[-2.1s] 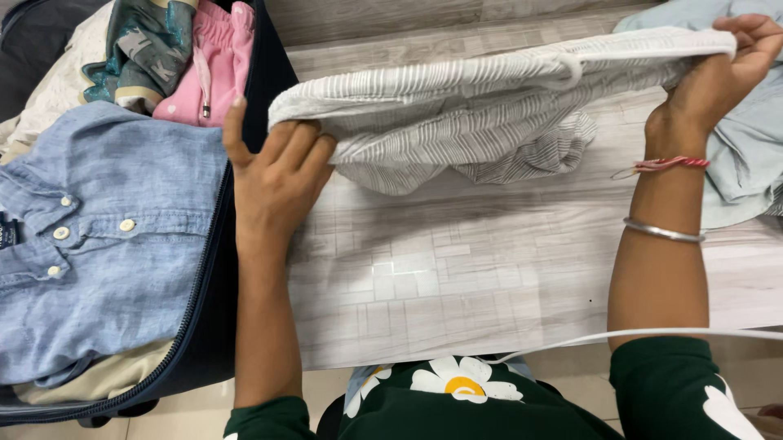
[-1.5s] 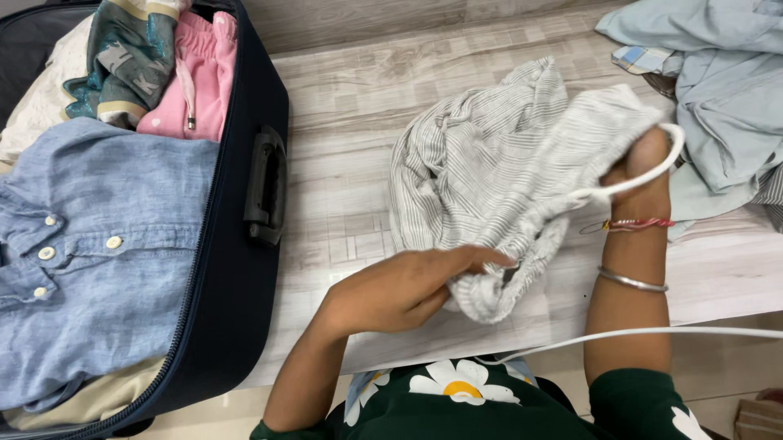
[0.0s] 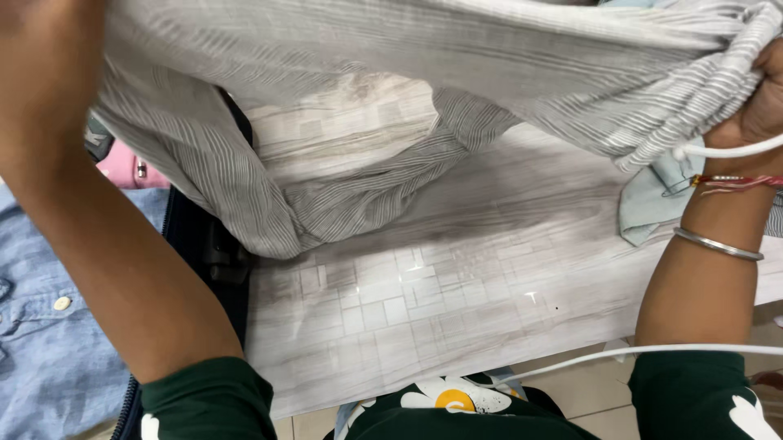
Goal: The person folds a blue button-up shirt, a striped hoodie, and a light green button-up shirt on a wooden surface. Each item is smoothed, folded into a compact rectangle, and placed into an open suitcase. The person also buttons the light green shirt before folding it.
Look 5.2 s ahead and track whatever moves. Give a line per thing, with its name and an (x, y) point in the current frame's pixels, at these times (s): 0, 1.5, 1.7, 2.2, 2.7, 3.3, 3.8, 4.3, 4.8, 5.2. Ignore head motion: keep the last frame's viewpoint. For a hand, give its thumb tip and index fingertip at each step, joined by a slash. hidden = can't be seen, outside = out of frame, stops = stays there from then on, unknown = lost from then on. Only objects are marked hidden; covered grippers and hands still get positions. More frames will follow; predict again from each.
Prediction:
white striped drawstring garment: (391, 67) (458, 189) (456, 194) (479, 173) (433, 142) (431, 177) (413, 175) (434, 188) (337, 209) (336, 223)
left hand: outside (259, 199)/(271, 225) (298, 129)/(297, 134) (331, 92)/(322, 90) (325, 174)/(315, 162) (306, 177)/(270, 190) (283, 120)/(283, 106) (432, 234)/(428, 196) (433, 248)/(426, 214) (407, 232)/(421, 226)
right hand: (732, 58)/(739, 27) (676, 154)/(686, 139) (676, 161)/(687, 145) (684, 173)/(704, 156) (640, 154)/(655, 133) (435, 214)/(473, 156) (403, 239)/(435, 179) (534, 181)/(574, 159) (323, 266)/(312, 231) (459, 194)/(441, 198)

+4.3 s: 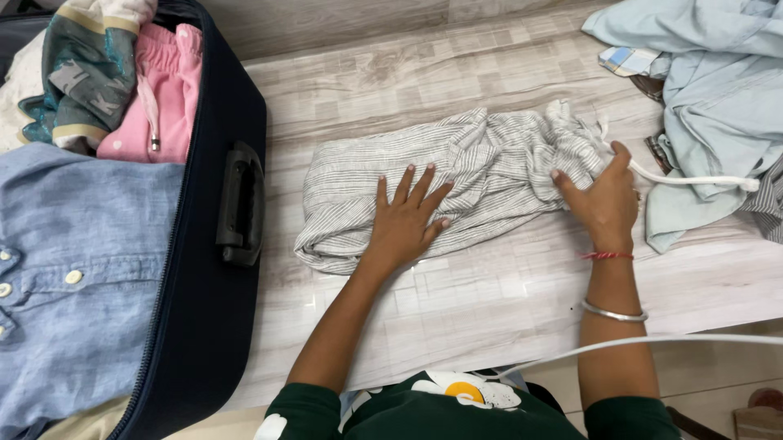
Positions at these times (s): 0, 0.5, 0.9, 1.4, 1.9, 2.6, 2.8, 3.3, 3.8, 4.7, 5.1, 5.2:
white striped drawstring garment: (459, 177) (380, 182) (373, 195) (405, 224) (153, 99) (24, 112) (29, 112) (19, 96) stops
light green button-up shirt: (716, 104) (716, 104) (716, 104) (716, 104) (716, 104) (716, 104) (716, 104) (716, 104) (716, 104) (466, 189) (389, 174) (383, 176)
left hand: (450, 225)/(448, 185) (451, 239)/(445, 203) (426, 221)/(438, 215) (432, 303)/(436, 272) (73, 267)/(106, 221) outside (43, 117)/(33, 94) (149, 79)/(113, 59) (455, 195)/(444, 159) (402, 204)/(406, 172) (318, 193)/(327, 182) (324, 197)/(335, 188)
right hand: (559, 175)/(603, 155) (341, 251)/(331, 215) (483, 185)/(462, 188) (446, 201)/(419, 187) (215, 50)/(176, 36) (49, 90)/(1, 42) (91, 102)/(64, 71) (188, 159)/(167, 133) (576, 159)/(612, 121) (346, 302)/(331, 292) (489, 161)/(506, 133) (509, 153)/(547, 128)

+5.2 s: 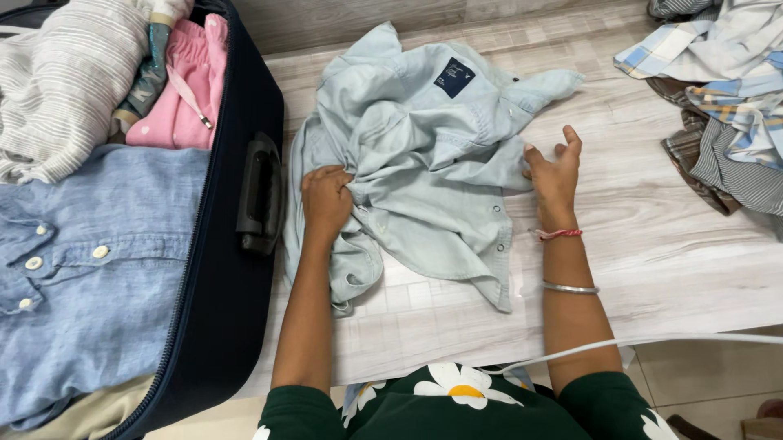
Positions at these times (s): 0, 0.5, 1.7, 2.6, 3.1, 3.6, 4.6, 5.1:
light green button-up shirt: (410, 159) (398, 170) (381, 184) (366, 137) (362, 125) (368, 144) (391, 133) (380, 143)
left hand: (341, 188)/(352, 179) (431, 172)/(414, 143) (377, 157)/(366, 144) (382, 150)/(376, 137) (383, 156)/(377, 141) (406, 239)/(394, 184) (379, 157)/(387, 148) (463, 213)/(440, 159)
right hand: (526, 147)/(564, 123) (455, 189)/(459, 150) (440, 177)/(437, 160) (430, 168)/(440, 150) (428, 177)/(438, 173) (428, 200)/(441, 174) (454, 186)/(462, 181) (459, 181)/(454, 172)

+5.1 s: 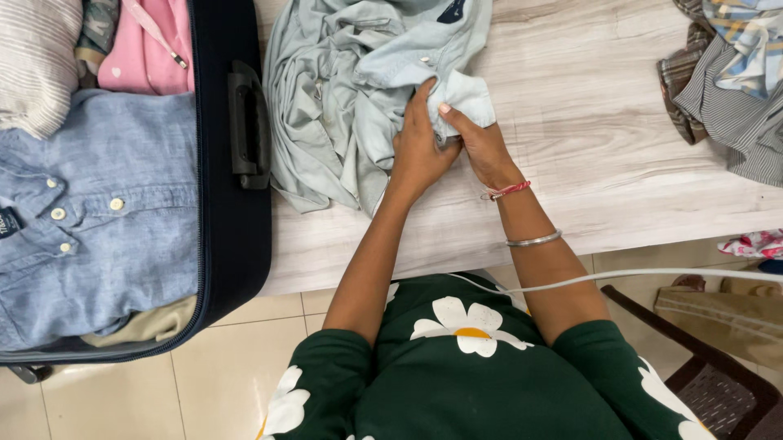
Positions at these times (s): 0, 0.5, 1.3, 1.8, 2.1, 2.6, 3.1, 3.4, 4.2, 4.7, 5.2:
light green button-up shirt: (367, 92) (379, 83) (485, 114) (453, 120) (452, 133) (451, 141) (463, 130) (464, 132) (448, 133) (428, 114) (414, 115)
left hand: (448, 138)/(428, 84) (457, 101)/(456, 66) (358, 142)/(375, 97) (501, 198)/(485, 177) (482, 269)/(485, 276) (396, 258)/(404, 244) (507, 216)/(525, 155) (504, 214)/(515, 213) (423, 92)/(424, 84) (301, 99)/(276, 73) (350, 58)/(304, 19)
right hand: (446, 108)/(443, 92) (451, 92)/(428, 74) (526, 31)/outside (500, 36)/(476, 2) (507, 47)/(484, 11) (495, 79)/(475, 39) (500, 22)/outside (487, 27)/outside (449, 66)/(434, 30) (638, 86)/(656, 71) (490, 102)/(485, 89)

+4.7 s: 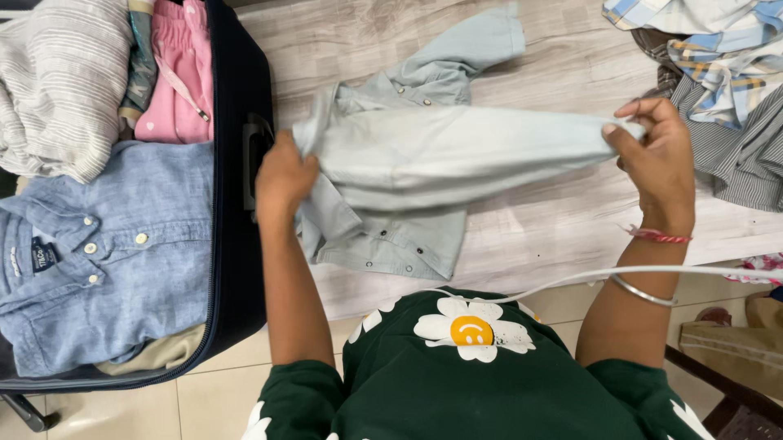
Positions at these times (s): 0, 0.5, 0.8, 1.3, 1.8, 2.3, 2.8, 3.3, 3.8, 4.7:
light green button-up shirt: (416, 159) (406, 161) (413, 162) (431, 151) (418, 167) (412, 155) (415, 148) (410, 157) (445, 143) (409, 160)
left hand: (304, 151)/(282, 130) (348, 115)/(308, 85) (378, 72)/(385, 78) (418, 116)/(431, 62) (411, 128)/(415, 117) (410, 178)/(407, 167) (420, 172)/(406, 144) (409, 157)/(411, 147) (528, 222)/(490, 140) (251, 81)/(276, 98)
right hand: (599, 128)/(613, 115) (468, 147)/(463, 136) (425, 136)/(416, 133) (469, 97)/(452, 93) (429, 141)/(423, 133) (415, 175)/(417, 170) (416, 173)/(417, 167) (411, 162)/(406, 153) (460, 91)/(438, 68) (549, 91)/(523, 65)

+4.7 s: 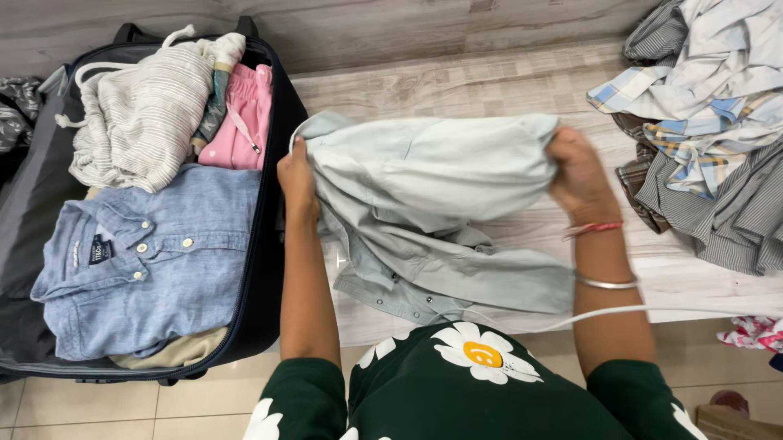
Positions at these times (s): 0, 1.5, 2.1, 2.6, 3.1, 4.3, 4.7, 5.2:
light green button-up shirt: (422, 202) (369, 174) (444, 215) (438, 205) (440, 211) (465, 225) (451, 214) (434, 217)
left hand: (301, 134)/(318, 149) (342, 152)/(275, 118) (420, 151)/(405, 133) (449, 248)/(450, 218) (435, 245)/(434, 215) (476, 196)/(481, 191) (427, 137)/(425, 130) (424, 246)/(419, 218)
right hand: (537, 150)/(516, 131) (749, 182)/(739, 143) (544, 157)/(565, 126) (527, 179)/(534, 175) (550, 176)/(555, 178) (627, 278)/(632, 274) (555, 259)/(561, 260) (463, 235)/(468, 209)

